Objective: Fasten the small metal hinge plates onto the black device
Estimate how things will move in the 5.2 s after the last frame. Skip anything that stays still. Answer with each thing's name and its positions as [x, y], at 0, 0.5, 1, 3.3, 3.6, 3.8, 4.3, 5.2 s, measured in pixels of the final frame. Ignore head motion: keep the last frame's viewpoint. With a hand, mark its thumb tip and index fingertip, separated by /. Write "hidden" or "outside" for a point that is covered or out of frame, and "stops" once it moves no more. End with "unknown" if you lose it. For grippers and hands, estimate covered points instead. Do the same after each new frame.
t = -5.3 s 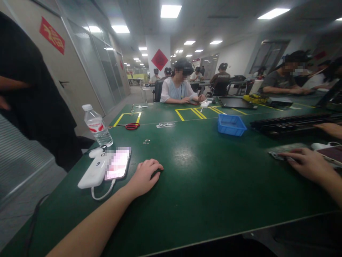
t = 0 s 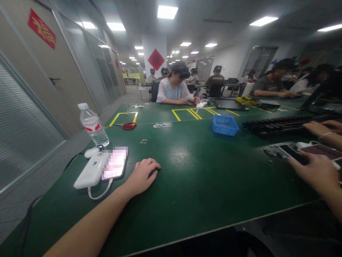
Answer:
black device with white frame: [294, 154] [266, 156] [234, 158] [185, 186] stops
small metal hinge plate: hidden hidden hidden hidden hidden [170, 155] [164, 155] [162, 155]
small metal hinge plate: hidden hidden hidden hidden hidden [167, 153] [158, 158] hidden
left hand: [156, 172]/[160, 170] [156, 172]/[161, 170] [156, 172]/[160, 170] [175, 210]/[188, 187] [177, 216]/[190, 192] [179, 219]/[191, 195] [178, 216]/[192, 193] [166, 166]/[169, 156]

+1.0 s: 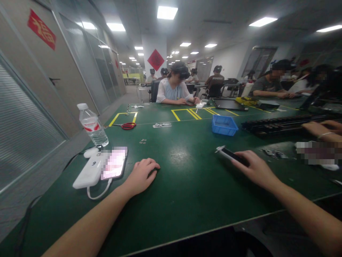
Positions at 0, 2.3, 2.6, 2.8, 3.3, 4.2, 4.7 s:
black device with white frame: [234, 158] [184, 185] stops
small metal hinge plate: hidden hidden hidden [169, 155] [163, 155] [162, 155] hidden
small metal hinge plate: hidden hidden hidden [166, 153] [157, 158] hidden hidden
left hand: [155, 172]/[160, 170] [174, 209]/[187, 186] [176, 215]/[189, 192] [178, 219]/[190, 194] [177, 216]/[191, 193] [165, 166]/[168, 156] [172, 162]/[175, 159]
right hand: [235, 160]/[235, 157] [228, 145]/[228, 144] [188, 144]/[187, 144] [168, 146]/[164, 147] [238, 140]/[243, 142] [180, 142]/[177, 146] [177, 156]/[176, 161]

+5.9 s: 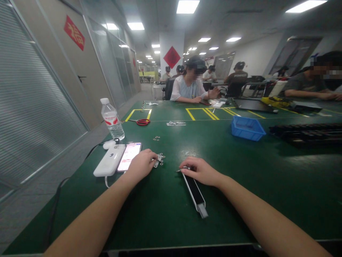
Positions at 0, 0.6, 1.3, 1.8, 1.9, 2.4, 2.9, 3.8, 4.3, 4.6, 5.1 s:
small metal hinge plate: [159, 157] [159, 148] [147, 144] [154, 147] [156, 149] [152, 150] stops
small metal hinge plate: [157, 163] hidden hidden hidden [153, 154] [152, 155] stops
left hand: [155, 160]/[157, 161] [159, 150]/[157, 148] [144, 145]/[147, 144] [149, 150]/[152, 150] [150, 151]/[153, 152] [149, 163]/[150, 161] [152, 163]/[153, 165] [162, 168]/[166, 170] [171, 171]/[174, 171] [173, 170]/[175, 168] [173, 171]/[175, 171]

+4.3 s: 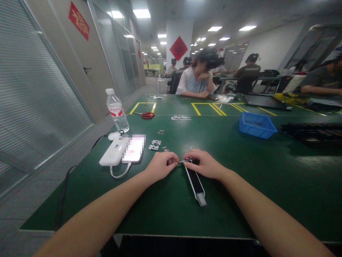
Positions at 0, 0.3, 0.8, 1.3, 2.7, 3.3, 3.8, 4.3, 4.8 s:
right hand: [185, 164]/[183, 162] [185, 164]/[183, 162] [185, 164]/[181, 162] [186, 161]/[183, 158] [195, 161]/[193, 164] stops

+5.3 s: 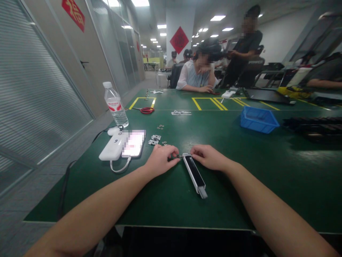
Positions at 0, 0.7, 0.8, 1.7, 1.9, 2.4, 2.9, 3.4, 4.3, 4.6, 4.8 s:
black device with white frame: [194, 174] [194, 174] [194, 174] [187, 175] stops
left hand: [178, 160]/[177, 156] [179, 160]/[178, 157] [179, 160]/[178, 158] [179, 158]/[179, 157] [178, 158]/[178, 156] [173, 160]/[175, 150] [161, 150]/[166, 144] [164, 152]/[168, 145] [181, 155]/[177, 148] stops
right hand: [192, 156]/[192, 158] [192, 156]/[192, 158] [192, 156]/[193, 159] [191, 157]/[192, 159] [190, 158]/[190, 159] [189, 157]/[188, 159] [190, 157]/[188, 157] [191, 156]/[187, 157] [182, 159]/[181, 157] stops

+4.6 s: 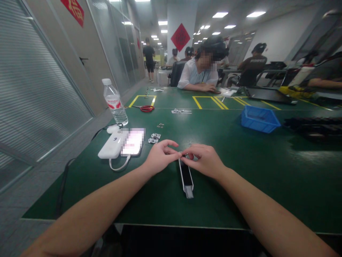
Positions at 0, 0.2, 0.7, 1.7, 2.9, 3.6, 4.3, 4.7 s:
left hand: [181, 155]/[178, 148] [181, 155]/[179, 148] [171, 154]/[172, 151] [173, 155]/[175, 156] [165, 149]/[167, 140] [159, 147]/[164, 140] [163, 149]/[167, 143] [161, 148]/[167, 142]
right hand: [183, 158]/[182, 157] [184, 158]/[182, 157] [192, 157]/[191, 156] [189, 156]/[188, 156] stops

